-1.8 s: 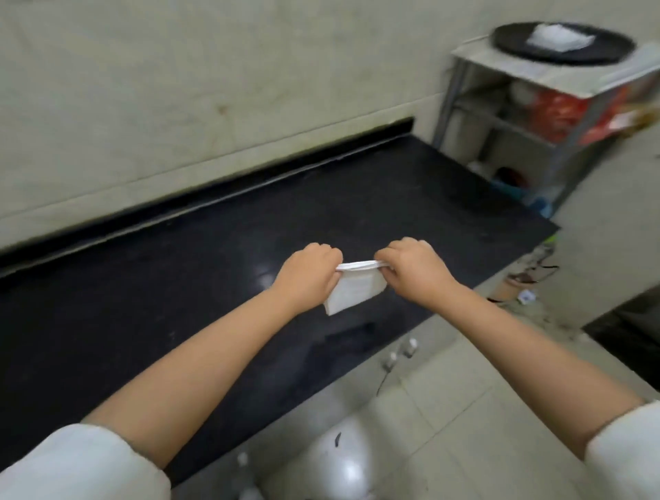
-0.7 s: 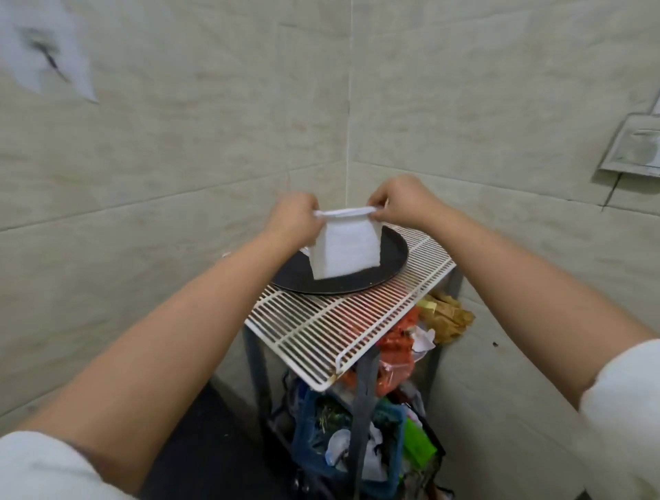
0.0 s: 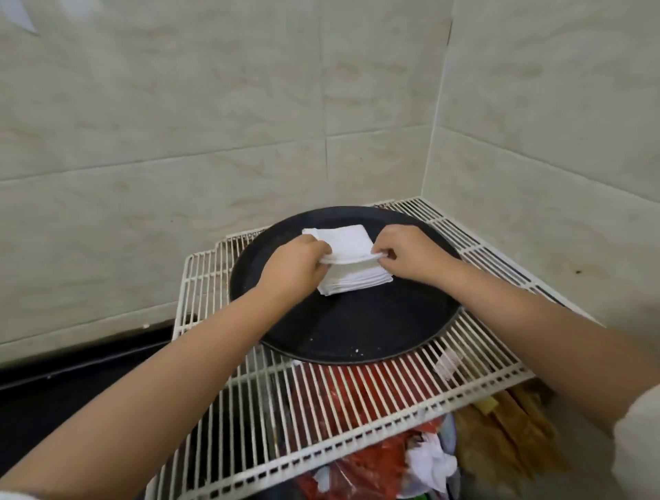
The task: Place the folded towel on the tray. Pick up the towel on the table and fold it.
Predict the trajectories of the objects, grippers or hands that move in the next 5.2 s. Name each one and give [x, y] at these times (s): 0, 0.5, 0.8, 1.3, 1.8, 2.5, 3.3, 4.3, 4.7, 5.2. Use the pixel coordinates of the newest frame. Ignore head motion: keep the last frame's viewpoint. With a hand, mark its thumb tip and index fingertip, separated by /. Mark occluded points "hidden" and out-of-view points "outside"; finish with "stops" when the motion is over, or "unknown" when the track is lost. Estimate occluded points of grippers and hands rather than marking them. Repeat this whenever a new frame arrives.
small white towel: [343, 244] [345, 252] [324, 265] hidden hidden hidden hidden hidden hidden hidden
left hand: [325, 258]/[328, 246] [336, 284]/[328, 262] [223, 321]/[212, 298] unknown
right hand: [383, 254]/[375, 254] [388, 285]/[381, 276] [324, 291]/[311, 251] unknown

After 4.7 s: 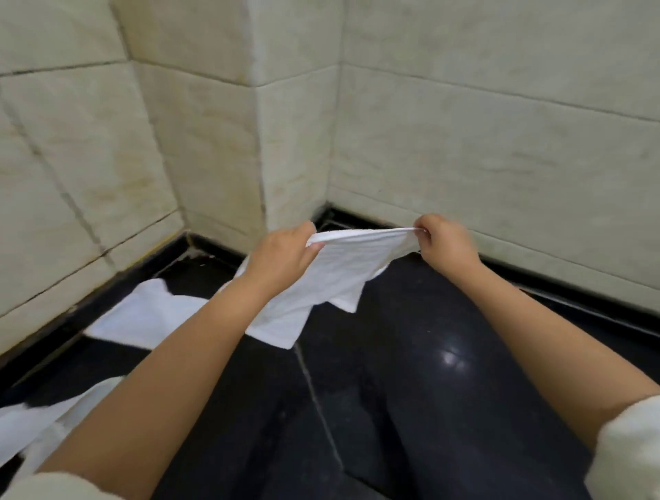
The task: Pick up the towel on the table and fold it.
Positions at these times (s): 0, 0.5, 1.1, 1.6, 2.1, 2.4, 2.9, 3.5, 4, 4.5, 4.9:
small white towel: [345, 263] [485, 407] [474, 422] [468, 421] [520, 354] [491, 416] [494, 419] [492, 411] [461, 395] stops
left hand: [326, 241]/[302, 241] [421, 421]/[405, 426] [426, 368]/[422, 368] [422, 366]/[418, 365] [447, 330]/[451, 328] [413, 412]/[425, 408] [456, 400]/[448, 367] [456, 396]/[447, 361] [397, 375]/[381, 348] [401, 376]/[379, 354] [395, 377]/[384, 348]
right hand: [423, 227]/[419, 229] [560, 471]/[553, 471] [547, 409]/[533, 409] [532, 411]/[519, 405] [593, 374]/[586, 374] outside/[561, 491] [555, 463]/[575, 478] [550, 416]/[556, 419] [433, 417]/[432, 414] [441, 425]/[433, 417] [434, 420]/[430, 415]

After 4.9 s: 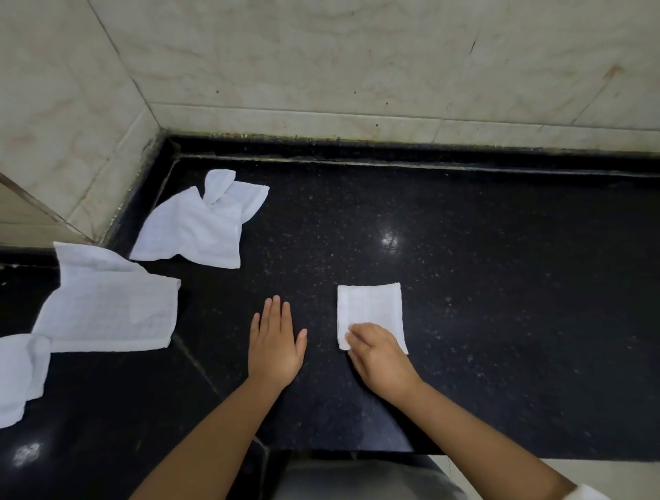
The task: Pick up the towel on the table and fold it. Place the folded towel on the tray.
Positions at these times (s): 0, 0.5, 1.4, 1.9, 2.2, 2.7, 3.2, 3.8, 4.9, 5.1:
small white towel: [371, 313] [368, 313] outside outside outside outside outside outside outside outside
left hand: [303, 323]/[284, 295] [362, 373]/[358, 359] outside outside unknown
right hand: [351, 352]/[349, 345] [404, 349]/[395, 341] outside outside unknown

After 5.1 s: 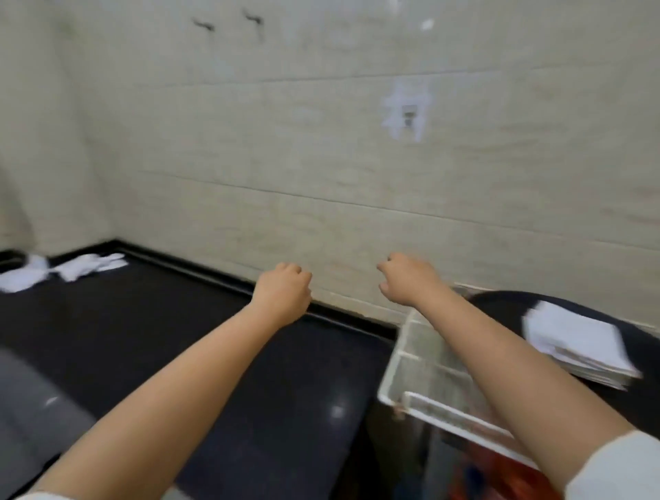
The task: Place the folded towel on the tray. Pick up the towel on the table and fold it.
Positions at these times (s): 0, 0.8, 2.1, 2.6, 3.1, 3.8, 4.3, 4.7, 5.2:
small white towel: [23, 275] [23, 275] [23, 275] [21, 267] [72, 244] [70, 329] [97, 334] [98, 334] [113, 308]
left hand: [309, 283]/[304, 276] outside [16, 289]/[23, 290] outside [36, 223]/[44, 234] [32, 331]/[25, 333] [87, 305]/[90, 308] [90, 307]/[97, 307] [74, 308]/[76, 310]
right hand: [383, 277]/[384, 268] outside [46, 283]/[51, 277] [38, 260]/[41, 262] [98, 227]/[105, 230] [66, 345]/[60, 345] [128, 322]/[130, 327] [126, 325]/[132, 326] [115, 325]/[112, 323]

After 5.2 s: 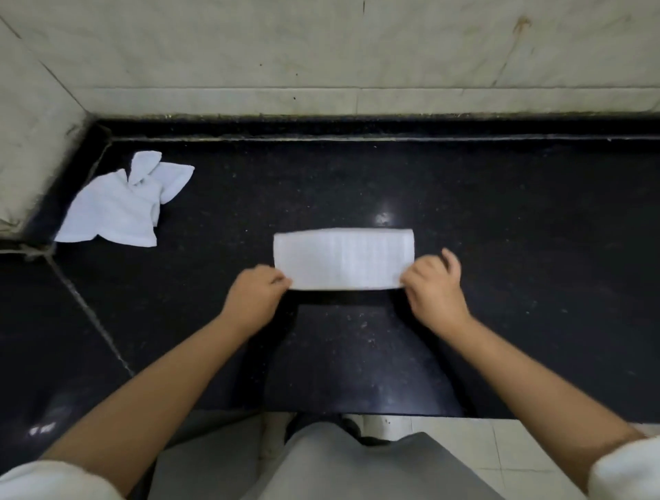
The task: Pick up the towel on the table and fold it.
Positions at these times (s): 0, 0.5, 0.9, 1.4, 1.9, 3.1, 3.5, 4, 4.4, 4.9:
small white towel: [343, 259] [351, 282] [345, 281] [304, 271] [303, 274] [386, 304] outside outside hidden outside
left hand: [276, 292]/[279, 293] [305, 277]/[298, 251] [316, 279]/[301, 249] [238, 284]/[225, 261] [239, 282]/[225, 257] [350, 297]/[351, 296] outside outside outside outside
right hand: [418, 287]/[411, 287] [405, 299]/[423, 297] [407, 302]/[407, 304] [295, 294]/[290, 290] [288, 293]/[288, 287] [416, 302]/[409, 299] outside outside unknown

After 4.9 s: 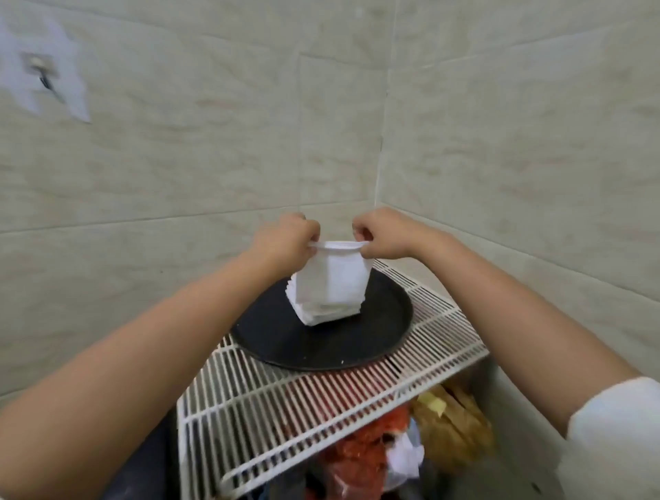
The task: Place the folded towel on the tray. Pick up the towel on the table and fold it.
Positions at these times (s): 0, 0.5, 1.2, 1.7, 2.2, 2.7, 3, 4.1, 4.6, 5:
small white towel: [334, 273] [328, 277] [329, 281] [322, 287] [322, 288] [322, 285] [325, 285] hidden hidden hidden
left hand: [313, 239]/[311, 232] [312, 290]/[307, 286] [330, 284]/[309, 266] [326, 289]/[307, 289] [238, 326]/[229, 322] [298, 315]/[286, 309] [256, 322]/[247, 319] unknown
right hand: [367, 247]/[366, 244] [356, 287]/[353, 284] [341, 272]/[334, 271] [331, 285]/[322, 273] [306, 287]/[322, 296] [314, 292]/[322, 302] [310, 300]/[310, 304] unknown

